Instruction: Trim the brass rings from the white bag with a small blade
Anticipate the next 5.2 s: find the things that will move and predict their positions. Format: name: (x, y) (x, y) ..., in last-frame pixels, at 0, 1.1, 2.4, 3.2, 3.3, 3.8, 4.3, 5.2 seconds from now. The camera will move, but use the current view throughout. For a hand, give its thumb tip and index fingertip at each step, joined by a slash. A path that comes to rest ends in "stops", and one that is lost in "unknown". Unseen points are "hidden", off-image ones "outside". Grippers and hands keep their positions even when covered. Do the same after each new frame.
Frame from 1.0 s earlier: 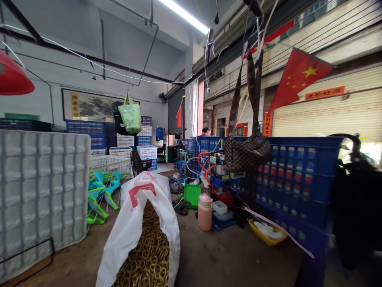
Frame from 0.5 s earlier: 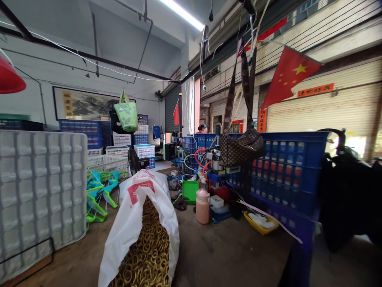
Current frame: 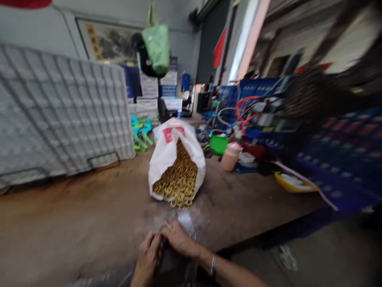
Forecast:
small trimming blade: hidden (164, 241) (171, 211) (171, 217) (170, 219) (168, 227) (167, 224) (162, 240)
brass ring: hidden hidden hidden (159, 227) (157, 232) stops
right hand: (160, 231)/(158, 238) (166, 243)/(161, 243) (175, 213)/(173, 208) (162, 223)/(164, 228) (160, 226)/(162, 231) (160, 229)/(162, 236) (160, 228)/(160, 236) (165, 242)/(161, 240)

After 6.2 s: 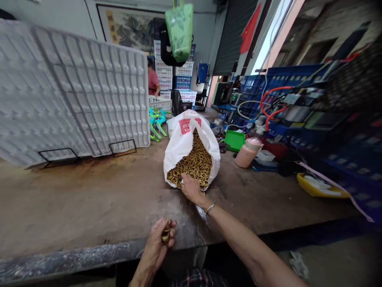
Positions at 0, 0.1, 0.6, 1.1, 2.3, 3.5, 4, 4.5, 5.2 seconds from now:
small trimming blade: (181, 182) (180, 181) (180, 182) (184, 213) (186, 217) (178, 224) (181, 197) (179, 196) (186, 218)
bunch of brass rings: (166, 234) (165, 234) (165, 233) hidden (174, 249) hidden hidden hidden hidden
brass ring: hidden hidden (180, 190) (177, 219) (179, 229) (179, 233) hidden hidden hidden
left hand: (167, 217)/(170, 223) (167, 218)/(169, 219) (168, 217)/(168, 221) (176, 219)/(176, 214) (178, 227)/(176, 235) (181, 237)/(179, 250) (180, 250)/(178, 256) (176, 245)/(177, 244) (176, 226)/(180, 221)
right hand: (183, 184)/(182, 180) (182, 183)/(181, 178) (183, 186)/(180, 183) (177, 216)/(180, 221) (179, 221)/(179, 226) (185, 227)/(180, 225) (184, 198)/(181, 191) (184, 198)/(182, 195) (177, 224)/(181, 227)

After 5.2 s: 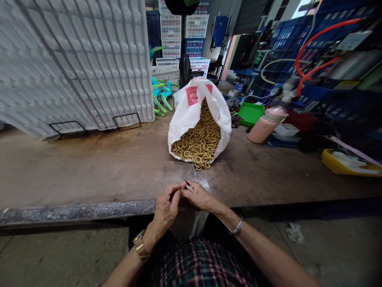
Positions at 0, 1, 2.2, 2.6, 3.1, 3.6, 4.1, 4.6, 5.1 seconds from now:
small trimming blade: (189, 186) (187, 185) (179, 195) (188, 180) (199, 168) (185, 172) (186, 180) (188, 180) (183, 185)
brass ring: (180, 188) (177, 193) (176, 192) (180, 194) (175, 194) hidden hidden hidden hidden
brass ring: hidden hidden hidden hidden (196, 167) (182, 176) (177, 185) (176, 187) (175, 190)
left hand: (179, 192)/(183, 188) (175, 193)/(176, 194) (177, 192)/(177, 197) (180, 197)/(180, 202) (177, 195)/(174, 190) (171, 188)/(168, 195) (175, 185)/(174, 180) (175, 190)/(175, 189) (175, 189)/(175, 193)
right hand: (179, 190)/(184, 193) (178, 187)/(180, 195) (182, 197)/(178, 196) (194, 182)/(190, 178) (200, 168)/(201, 163) (185, 175)/(184, 171) (179, 183)/(179, 185) (180, 184)/(180, 187) (178, 185)/(177, 190)

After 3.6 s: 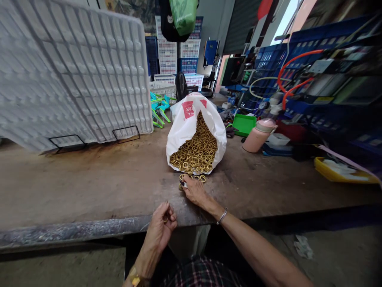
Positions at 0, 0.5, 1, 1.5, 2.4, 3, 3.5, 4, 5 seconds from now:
small trimming blade: (184, 184) (186, 192) (187, 192) (183, 197) (176, 206) (184, 178) (185, 180) (187, 188) (183, 190)
brass ring: (181, 188) (176, 198) (176, 200) (174, 204) (174, 201) hidden hidden hidden hidden
brass ring: (182, 177) (182, 177) (182, 177) (182, 177) (182, 177) (182, 177) (182, 182) (177, 196) (172, 198)
left hand: (170, 202)/(168, 209) (174, 198)/(173, 192) (174, 204)/(175, 203) (174, 202)/(174, 207) (174, 203)/(173, 209) (171, 204)/(172, 208) (169, 203)/(167, 207) (170, 197)/(170, 194) (173, 199)/(173, 203)
right hand: (185, 187)/(183, 183) (178, 196)/(178, 199) (180, 196)/(180, 200) (177, 198)/(177, 203) (180, 209)/(175, 205) (186, 181)/(185, 175) (187, 182)/(184, 179) (180, 195)/(181, 195) unknown

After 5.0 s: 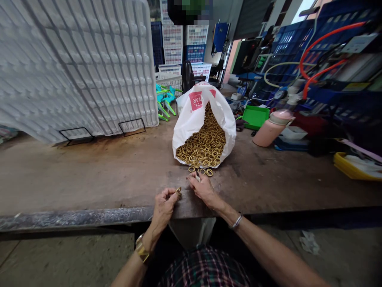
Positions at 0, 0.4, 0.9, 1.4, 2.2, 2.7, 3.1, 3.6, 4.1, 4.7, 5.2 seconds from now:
small trimming blade: (189, 183) (188, 184) (188, 185) (189, 183) (184, 196) (188, 185) stops
brass ring: (178, 191) (180, 192) (181, 194) (181, 194) (183, 194) (186, 194) (181, 192) (178, 195) (179, 199) stops
left hand: (180, 192)/(180, 196) (183, 193)/(181, 197) (181, 193)/(181, 198) (180, 195)/(180, 200) (180, 194)/(180, 200) (182, 196)/(182, 203) (177, 192)/(179, 198) (178, 192)/(176, 196) (179, 194)/(177, 196) (178, 195)/(173, 195) (180, 200)/(179, 195)

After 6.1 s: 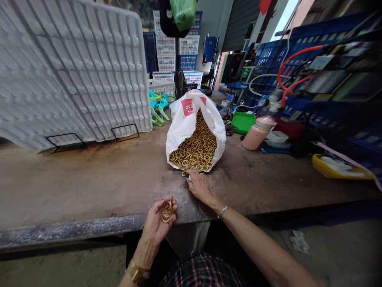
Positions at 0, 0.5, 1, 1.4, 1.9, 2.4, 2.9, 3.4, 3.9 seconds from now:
small trimming blade: (188, 177) (183, 185) (182, 183) (183, 187) (185, 187) (187, 185) (182, 196) (185, 190) (187, 176)
brass ring: (184, 174) (182, 180) (180, 187) (180, 188) (179, 187) (181, 190) (182, 193) (185, 197) hidden
left hand: (167, 200)/(169, 199) (167, 196)/(168, 199) (167, 192)/(167, 196) (178, 189)/(176, 191) (181, 191)/(181, 193) (180, 191)/(180, 196) (180, 192)/(179, 198) (183, 198)/(182, 206) (172, 195)/(172, 196)
right hand: (189, 179)/(186, 174) (187, 187)/(182, 184) (181, 186)/(181, 183) (182, 188)/(179, 186) (178, 187)/(180, 190) (181, 186)/(181, 191) (187, 199)/(181, 198) (190, 193)/(185, 191) (189, 179)/(190, 174)

